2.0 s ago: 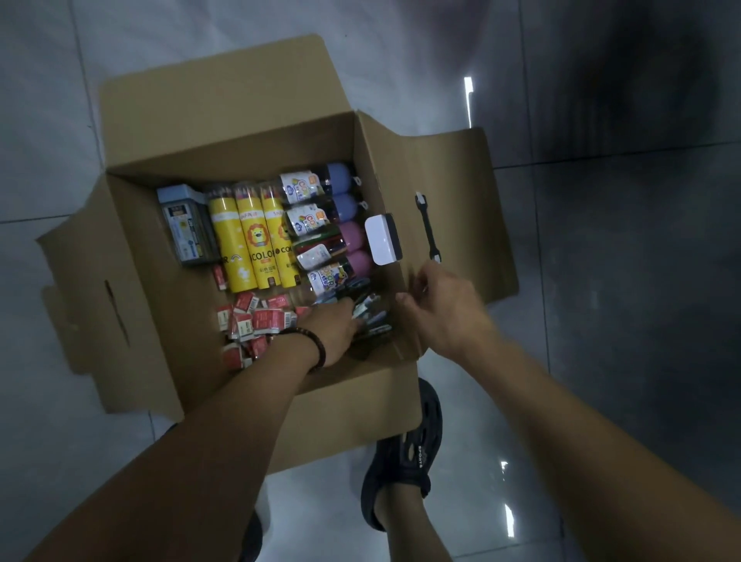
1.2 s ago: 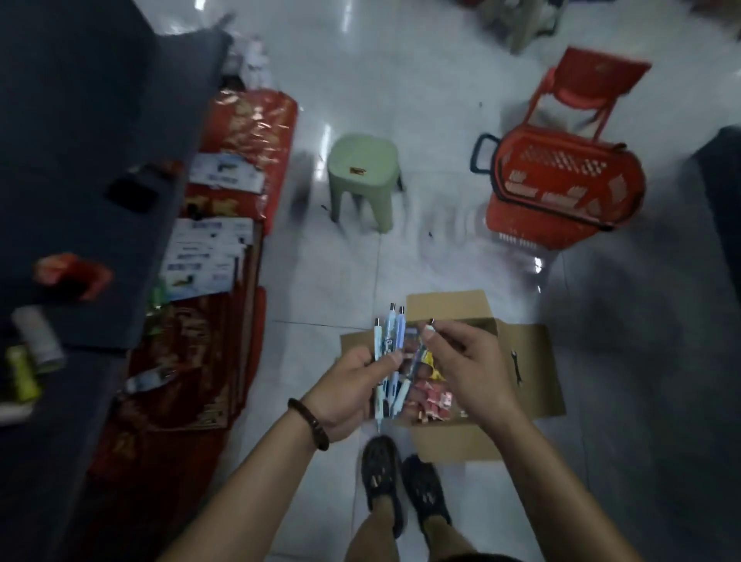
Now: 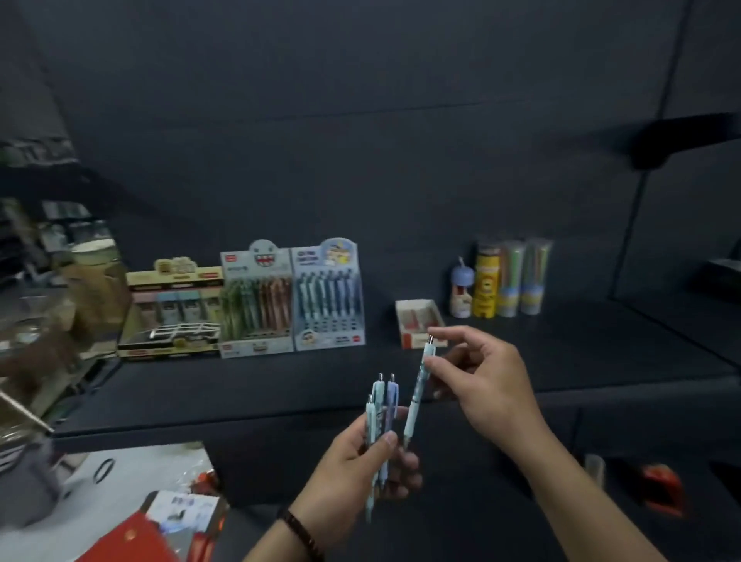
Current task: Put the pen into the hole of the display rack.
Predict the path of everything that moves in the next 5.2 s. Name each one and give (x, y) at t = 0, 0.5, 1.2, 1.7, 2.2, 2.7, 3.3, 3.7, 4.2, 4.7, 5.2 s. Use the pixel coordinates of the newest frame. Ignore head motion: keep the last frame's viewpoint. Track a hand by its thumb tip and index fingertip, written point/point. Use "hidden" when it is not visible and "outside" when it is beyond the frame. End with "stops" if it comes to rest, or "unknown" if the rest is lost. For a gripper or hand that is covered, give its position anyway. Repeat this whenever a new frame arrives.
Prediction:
light blue pen: (419, 392) (342, 294) (321, 292) hidden hidden hidden hidden hidden hidden hidden hidden
lavender pen: (390, 419) (298, 337) (297, 300) (311, 293) (348, 278) (328, 287) (322, 283) hidden hidden hidden hidden
mint patterned pen: (379, 419) (288, 341) (278, 298) (297, 293) (298, 298) (303, 302) (298, 296) (291, 287) (307, 282) (300, 295) hidden
pale teal pen: (370, 446) (285, 358) (279, 319) (295, 313) (291, 313) (292, 320) (289, 310) (282, 303) (261, 298) (280, 291) (290, 289)
left hand: (394, 436)/(406, 418) (300, 359)/(306, 341) (290, 313)/(297, 309) (306, 307)/(316, 307) (300, 311)/(313, 311) (300, 317)/(309, 315) (297, 309)/(308, 308) (289, 303)/(301, 310) (263, 297)/(280, 298) (280, 306)/(278, 302) (289, 308)/(287, 297)
right hand: (428, 361)/(427, 337) (347, 273)/(346, 262) (324, 277)/(322, 273) (313, 280)/(314, 267) (353, 264)/(356, 248) (329, 276)/(329, 261) (322, 269)/(322, 262) (292, 281)/(294, 271) (311, 271)/(311, 254) (298, 287)/(297, 284) (292, 279)/(292, 261)

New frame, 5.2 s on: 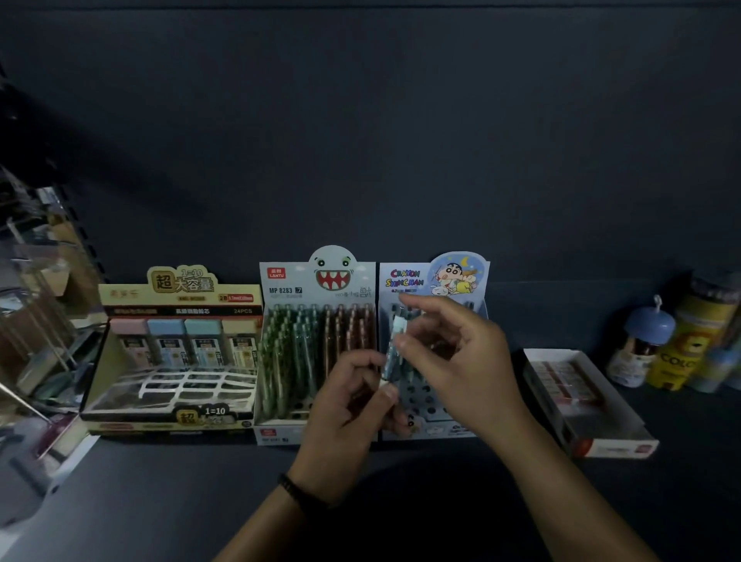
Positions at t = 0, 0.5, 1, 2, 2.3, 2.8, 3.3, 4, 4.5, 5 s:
pale teal pen: (394, 352) (428, 339) (420, 355) hidden hidden hidden hidden hidden hidden hidden
left hand: (388, 385)/(387, 366) (415, 419)/(409, 411) (407, 423)/(408, 416) unknown
right hand: (400, 337)/(402, 301) (435, 320)/(440, 290) (416, 341)/(409, 320) unknown

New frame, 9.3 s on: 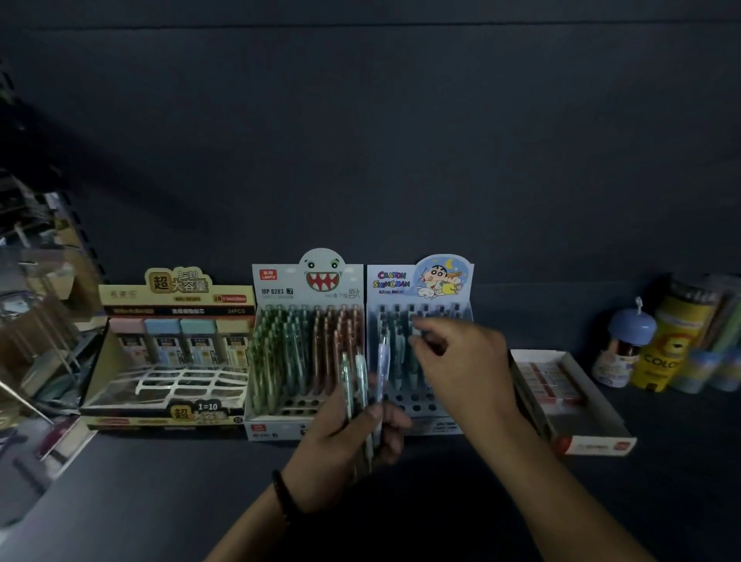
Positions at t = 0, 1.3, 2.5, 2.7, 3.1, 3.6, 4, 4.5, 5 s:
lavender pen: (381, 382) (474, 354) hidden hidden hidden hidden hidden hidden hidden
mint patterned pen: (364, 396) (413, 392) (386, 360) (393, 355) (384, 365) hidden hidden hidden hidden
translucent green pen: (348, 396) (389, 418) (331, 406) (308, 401) (302, 377) (307, 374) (291, 360) (269, 366) (272, 363)
left hand: (376, 400)/(385, 393) (421, 427)/(426, 387) (347, 401)/(362, 426) (334, 403)/(343, 402) (317, 401)/(329, 421) (304, 406)/(302, 411) (269, 426)/(270, 402) (277, 445)/(287, 424) (277, 455)/(288, 423)
right hand: (414, 335)/(411, 316) (480, 327)/(482, 303) (400, 335)/(403, 297) (401, 336)/(404, 301) (383, 353)/(379, 326) (307, 361)/(303, 327) (303, 331)/(301, 306) (273, 336)/(269, 312) (274, 333)/(274, 313)

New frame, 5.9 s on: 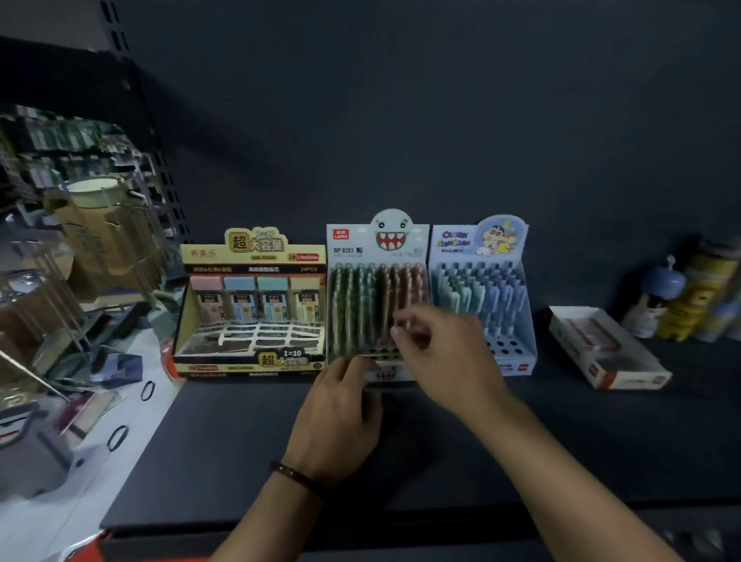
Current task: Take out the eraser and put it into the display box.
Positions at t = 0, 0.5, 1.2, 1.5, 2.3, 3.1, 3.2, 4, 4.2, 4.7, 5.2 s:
left hand: (371, 393)/(375, 371) outside unknown
right hand: (395, 325)/(392, 310) outside unknown

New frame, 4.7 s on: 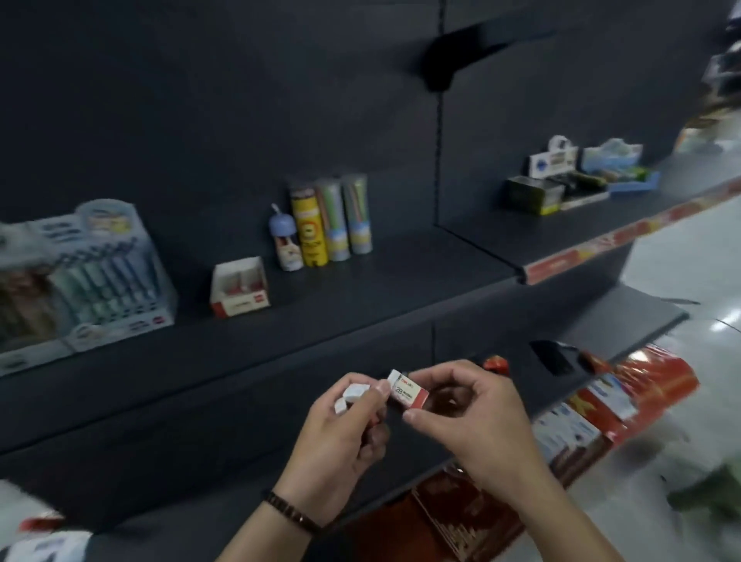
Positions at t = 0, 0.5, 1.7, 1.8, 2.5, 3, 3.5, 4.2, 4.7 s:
white eraser in red sleeve: (406, 390) (275, 300) (239, 295) (233, 293) hidden hidden hidden (218, 282) hidden
white eraser in red sleeve: (359, 389) (210, 322) (199, 300) (190, 292) (194, 278) (206, 268) (218, 276) (251, 287) (255, 289)
bunch of red and white erasers: (350, 400) (203, 332) (193, 307) (184, 300) (177, 293) (183, 294) (193, 279) (198, 290) (201, 290)
left hand: (389, 389)/(390, 398) (236, 316)/(228, 329) (217, 304)/(212, 299) (211, 298)/(203, 293) (195, 280)/(197, 289) (192, 282)/(207, 283) (210, 272)/(211, 281) (215, 287)/(212, 285) (208, 290)/(210, 280)
right hand: (404, 417)/(410, 387) (285, 309)/(280, 299) (238, 288)/(242, 294) (230, 281)/(235, 288) (197, 292)/(194, 274) (211, 278)/(211, 270) (229, 288)/(225, 281) (257, 278)/(249, 280) (257, 284)/(251, 287)

